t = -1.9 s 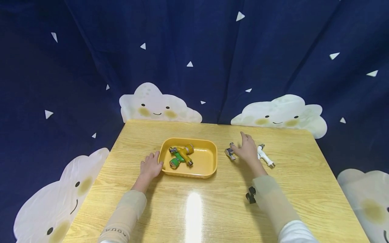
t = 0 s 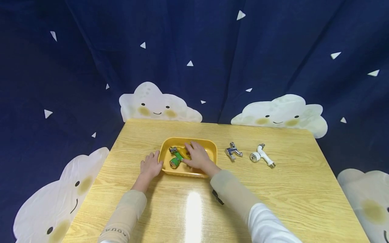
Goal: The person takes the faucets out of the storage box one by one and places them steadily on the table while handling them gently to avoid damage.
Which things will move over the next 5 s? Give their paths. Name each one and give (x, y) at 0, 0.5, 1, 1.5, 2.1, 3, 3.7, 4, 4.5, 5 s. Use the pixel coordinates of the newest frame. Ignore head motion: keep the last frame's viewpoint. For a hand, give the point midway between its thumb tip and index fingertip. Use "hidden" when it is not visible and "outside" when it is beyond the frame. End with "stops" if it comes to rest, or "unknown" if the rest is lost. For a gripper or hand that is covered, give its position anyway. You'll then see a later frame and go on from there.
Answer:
yellow faucet: (184, 153) (184, 153) (184, 154) (185, 154) (186, 156) (188, 154) (195, 149) (201, 149) (212, 148) (223, 150)

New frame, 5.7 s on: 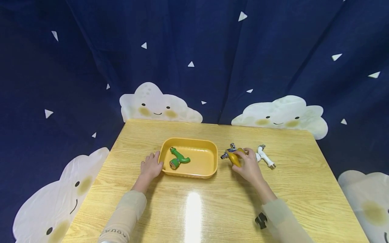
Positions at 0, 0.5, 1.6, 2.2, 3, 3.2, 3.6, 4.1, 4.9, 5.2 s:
yellow faucet: (235, 158) (237, 165) (235, 170) stops
right hand: (235, 160) (238, 166) (236, 171) (235, 170) (232, 161) (228, 157) (215, 150) (200, 150) (184, 154) (181, 155)

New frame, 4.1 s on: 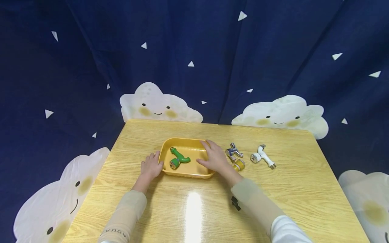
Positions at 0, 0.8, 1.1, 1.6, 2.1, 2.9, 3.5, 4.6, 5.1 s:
green faucet: (179, 158) (179, 158) (179, 158) (179, 158) (177, 159) (179, 159) (183, 159) (189, 157) (196, 154)
right hand: (200, 150) (184, 154) (181, 155) (177, 158) (175, 159) (176, 163) (181, 165) (187, 162) (194, 159)

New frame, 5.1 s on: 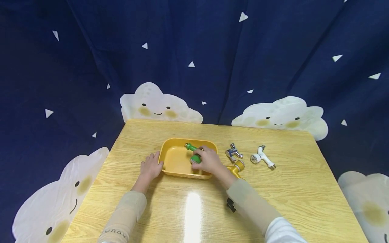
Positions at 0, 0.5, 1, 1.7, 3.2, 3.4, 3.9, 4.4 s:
green faucet: (196, 155) (212, 151) (230, 152) (248, 157) (266, 177) stops
right hand: (194, 159) (210, 156) (227, 157) (245, 161) (264, 180) stops

